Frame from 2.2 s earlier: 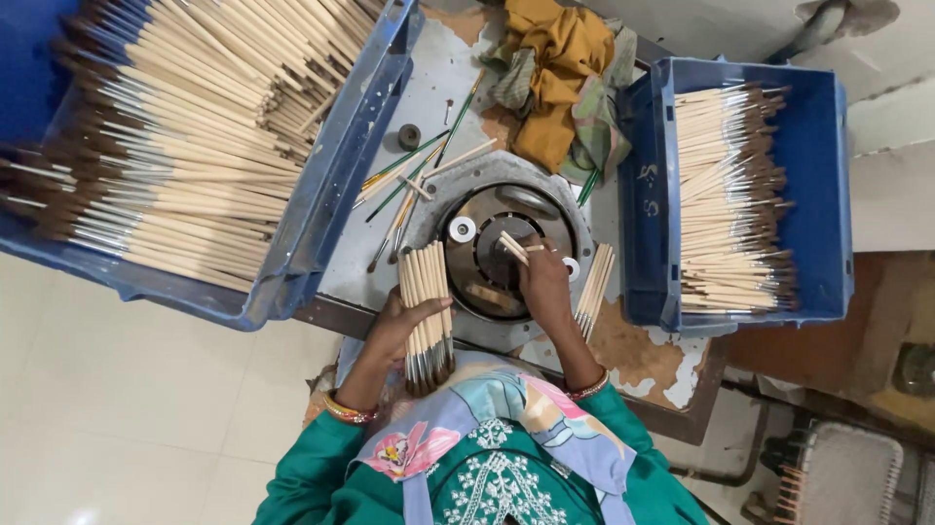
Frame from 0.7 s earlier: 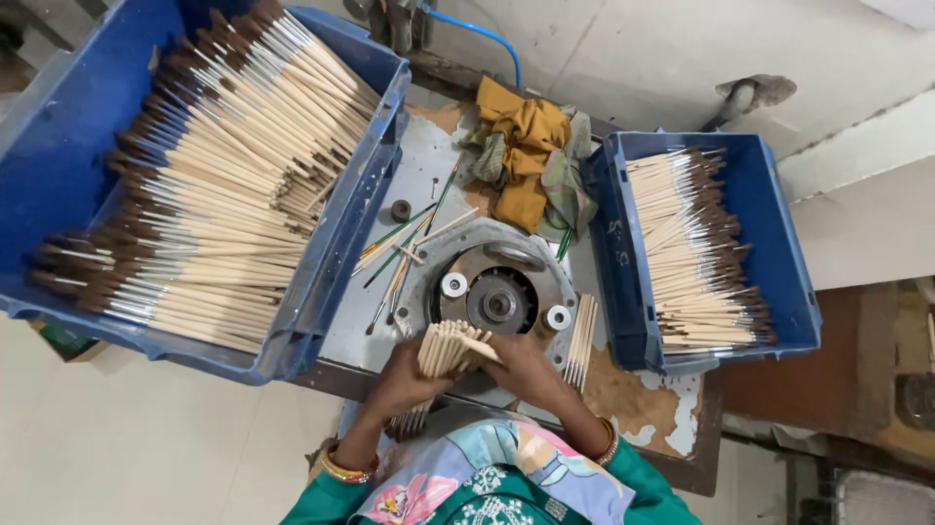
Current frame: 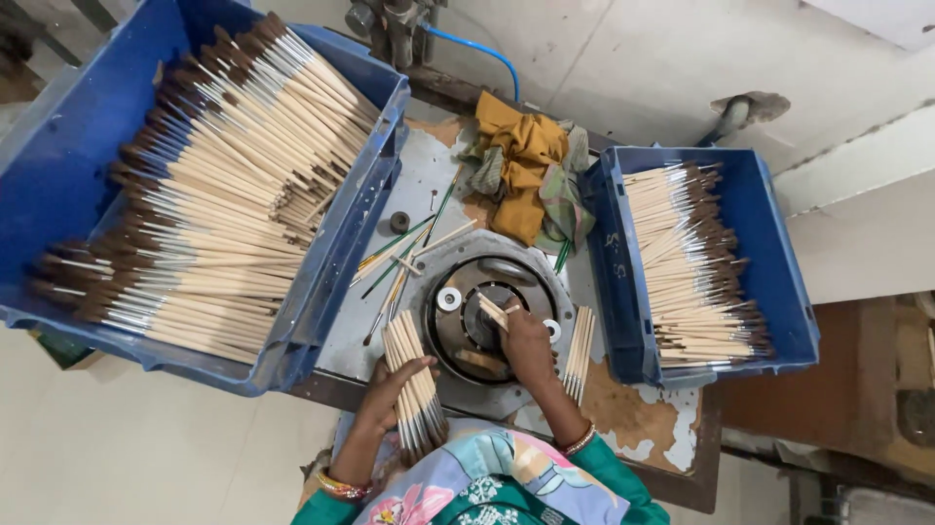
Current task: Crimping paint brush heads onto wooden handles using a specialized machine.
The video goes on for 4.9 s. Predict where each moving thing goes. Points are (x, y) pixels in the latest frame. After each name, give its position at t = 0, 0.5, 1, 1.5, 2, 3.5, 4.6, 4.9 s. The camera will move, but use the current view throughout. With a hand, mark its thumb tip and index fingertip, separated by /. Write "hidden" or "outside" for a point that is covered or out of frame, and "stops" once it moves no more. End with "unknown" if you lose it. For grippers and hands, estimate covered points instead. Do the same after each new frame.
small bunch of wooden paint brushes: (498, 315) (498, 340) (500, 309) (474, 349) (501, 308) (497, 313) (495, 310) (479, 349)
left hand: (424, 360)/(424, 352) (454, 375)/(452, 356) (422, 350)/(429, 347) (449, 385)/(446, 357) (426, 357)/(427, 351) (436, 365)/(435, 357) (428, 360)/(427, 352) (450, 383)/(449, 358)
right hand: (505, 322)/(509, 304) (502, 355)/(496, 341) (507, 321)/(512, 303) (483, 361)/(482, 345) (514, 325)/(515, 310) (506, 324)/(508, 308) (505, 322)/(510, 303) (477, 360)/(485, 346)

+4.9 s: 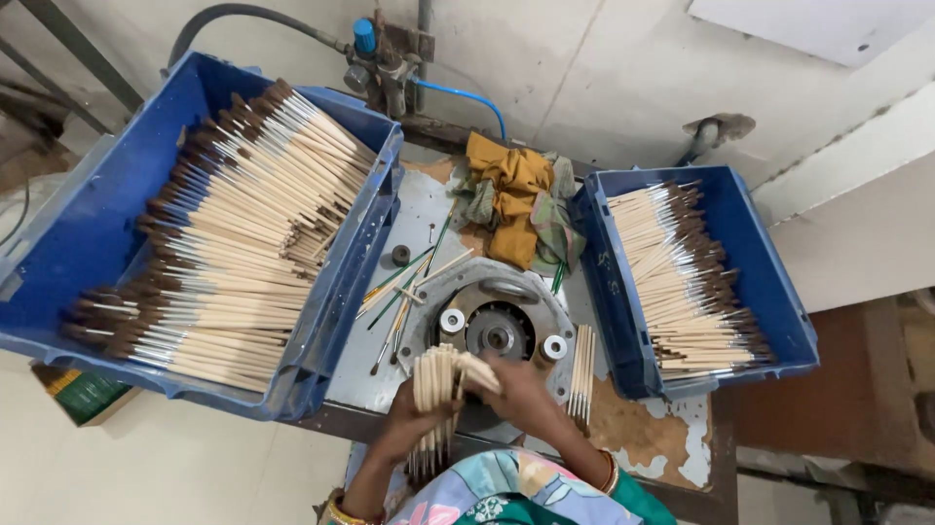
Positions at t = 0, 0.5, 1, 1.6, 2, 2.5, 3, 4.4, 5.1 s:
small bunch of wooden paint brushes: (479, 372) (501, 339) (509, 337) (501, 347) (495, 338) (538, 331) (495, 340) stops
left hand: (454, 409)/(451, 385) (431, 388)/(431, 383) (440, 400)/(437, 385) (437, 385)/(436, 381) (435, 390)/(432, 384) (443, 387)/(437, 379) (438, 389)/(432, 383) (438, 401)/(433, 389) (427, 395)/(425, 387)
right hand: (477, 382)/(485, 368) (513, 351)/(513, 337) (504, 346)/(507, 333) (515, 349)/(510, 326) (502, 348)/(506, 332) (522, 349)/(521, 335) (503, 347)/(509, 328) (503, 351)/(510, 342) (510, 354)/(513, 323)

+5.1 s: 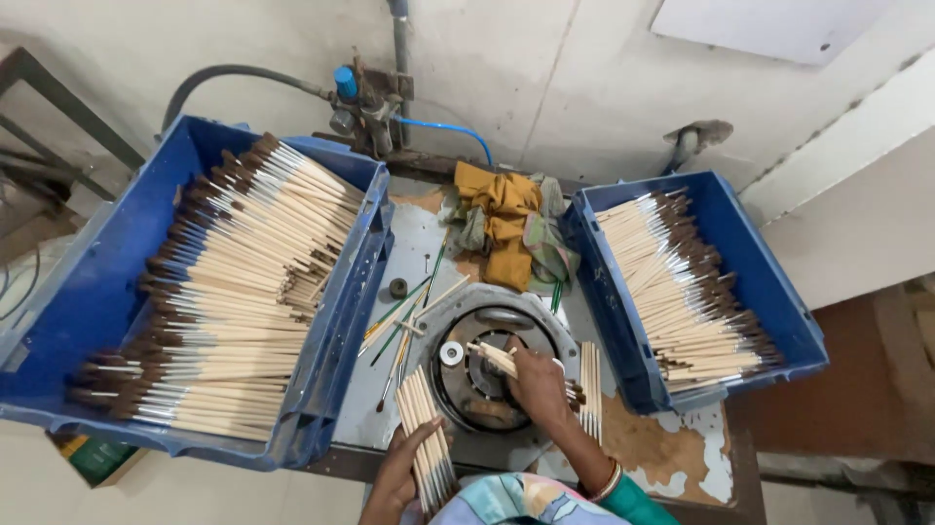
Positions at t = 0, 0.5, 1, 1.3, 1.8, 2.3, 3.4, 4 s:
small bunch of wooden paint brushes: (500, 360) (511, 364) (500, 362) (496, 360) (481, 406) (499, 355) (501, 369) (510, 355)
left hand: (434, 424)/(432, 415) (449, 436)/(443, 419) (442, 418)/(442, 413) (433, 414)/(436, 410) (462, 434)/(458, 416) (440, 414)/(439, 411) (449, 420)/(444, 411) (440, 423)/(435, 417)
right hand: (512, 374)/(512, 343) (497, 385)/(507, 361) (513, 374)/(510, 342) (505, 373)/(509, 347) (476, 416)/(482, 397) (510, 374)/(511, 349) (513, 376)/(512, 345) (514, 370)/(524, 344)

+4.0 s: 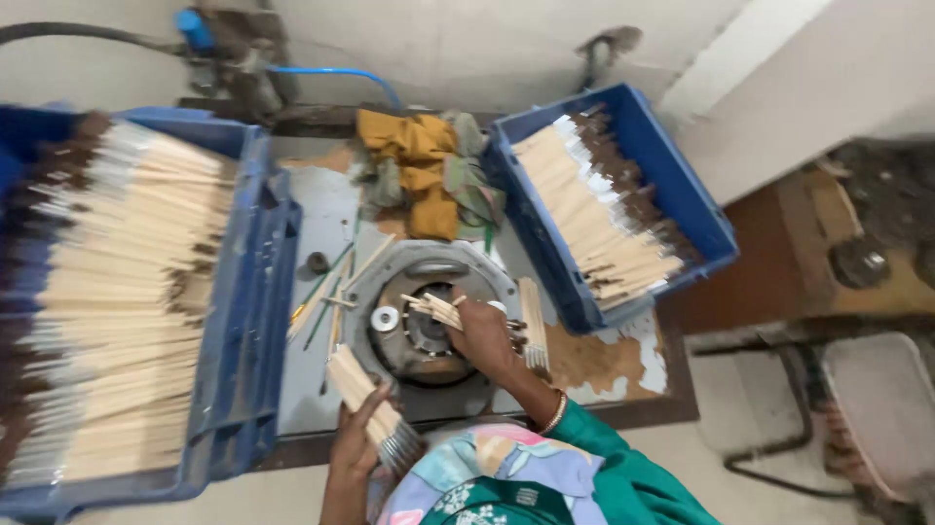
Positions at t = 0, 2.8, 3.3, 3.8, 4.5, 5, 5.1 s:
large bundle of wooden paint brushes: (371, 405) (44, 393) outside outside (393, 433) stops
left hand: (386, 394)/(382, 388) (104, 376)/(91, 341) outside outside (407, 390)/(403, 363) (412, 404)/(398, 369) (413, 404)/(399, 371)

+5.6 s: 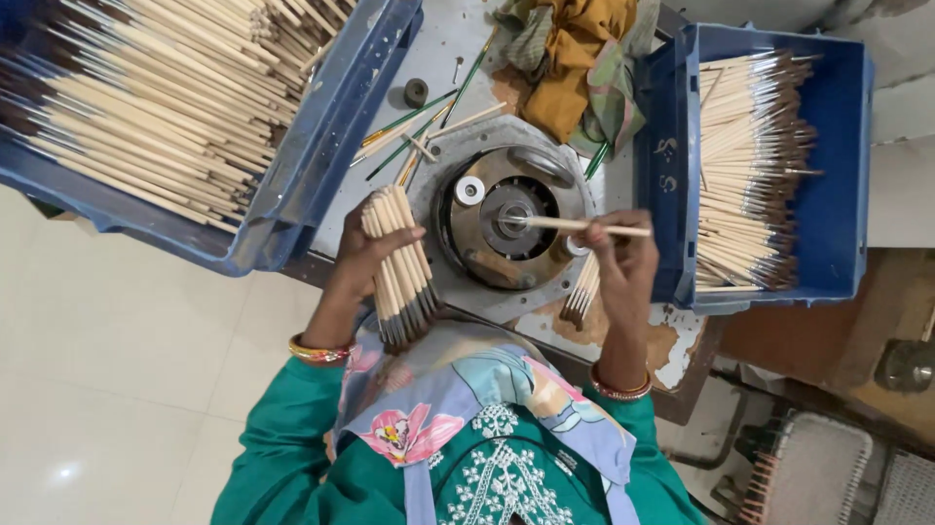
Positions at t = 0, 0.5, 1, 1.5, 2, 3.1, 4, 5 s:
large bundle of wooden paint brushes: (399, 267) (415, 279) (420, 290) (445, 298) (419, 277) (421, 266) (433, 285) (418, 279)
small bunch of wooden paint brushes: (577, 225) (543, 203) (540, 212) (494, 272) (535, 200) (558, 206) (482, 258) (518, 211)
left hand: (420, 239)/(408, 215) (439, 261)/(435, 227) (445, 270)/(439, 231) (476, 293)/(467, 247) (426, 232)/(423, 225) (452, 251)/(435, 221) (457, 281)/(444, 233) (436, 262)/(430, 240)
right hand: (586, 235)/(585, 233) (533, 210)/(538, 209) (532, 213)/(531, 210) (498, 288)/(501, 267) (543, 225)/(549, 209) (553, 230)/(553, 222) (492, 258)/(493, 241) (528, 228)/(533, 217)

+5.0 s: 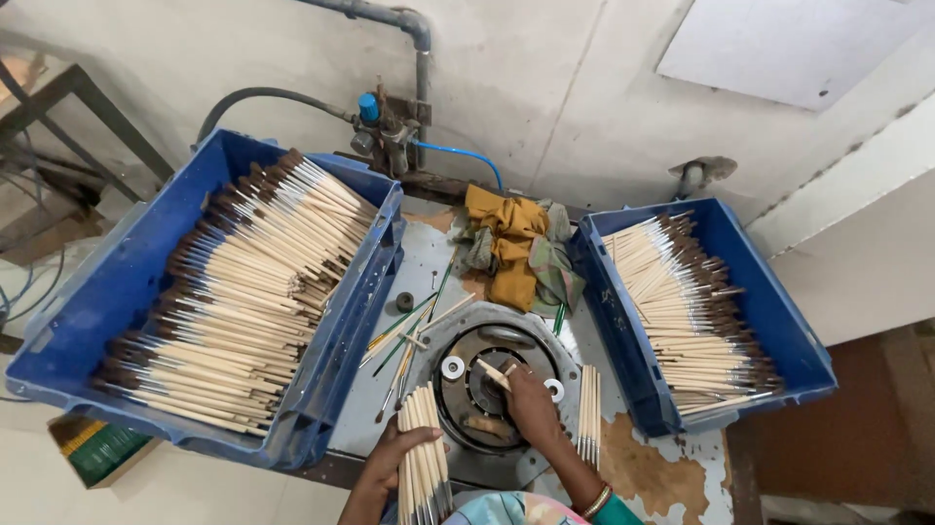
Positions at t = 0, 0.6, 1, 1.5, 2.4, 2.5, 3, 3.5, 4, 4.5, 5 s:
large bundle of wooden paint brushes: (422, 455) (412, 437) (421, 447) (441, 453) (428, 450) (430, 450) (427, 434) (430, 447) (424, 436) (427, 448) (432, 435)
small bunch of wooden paint brushes: (497, 375) (501, 367) (496, 373) (477, 417) (502, 373) (502, 382) (494, 379) (496, 375) (494, 371) (492, 377) (515, 382)
left hand: (434, 434)/(429, 417) (422, 409)/(420, 402) (429, 428)/(423, 418) (460, 444)/(442, 398) (444, 437)/(438, 415) (449, 437)/(432, 406) (446, 423)/(423, 394) (446, 427)/(428, 402) (441, 418)/(429, 402) (439, 435)/(429, 418) (456, 431)/(444, 395)
right hand: (508, 388)/(510, 378) (523, 386)/(520, 367) (505, 386)/(512, 374) (482, 421)/(481, 406) (502, 383)/(507, 369) (490, 392)/(498, 375) (512, 379)/(508, 362) (505, 386)/(503, 372) (517, 384)/(511, 361) (506, 384)/(509, 367) (501, 401)/(504, 384)

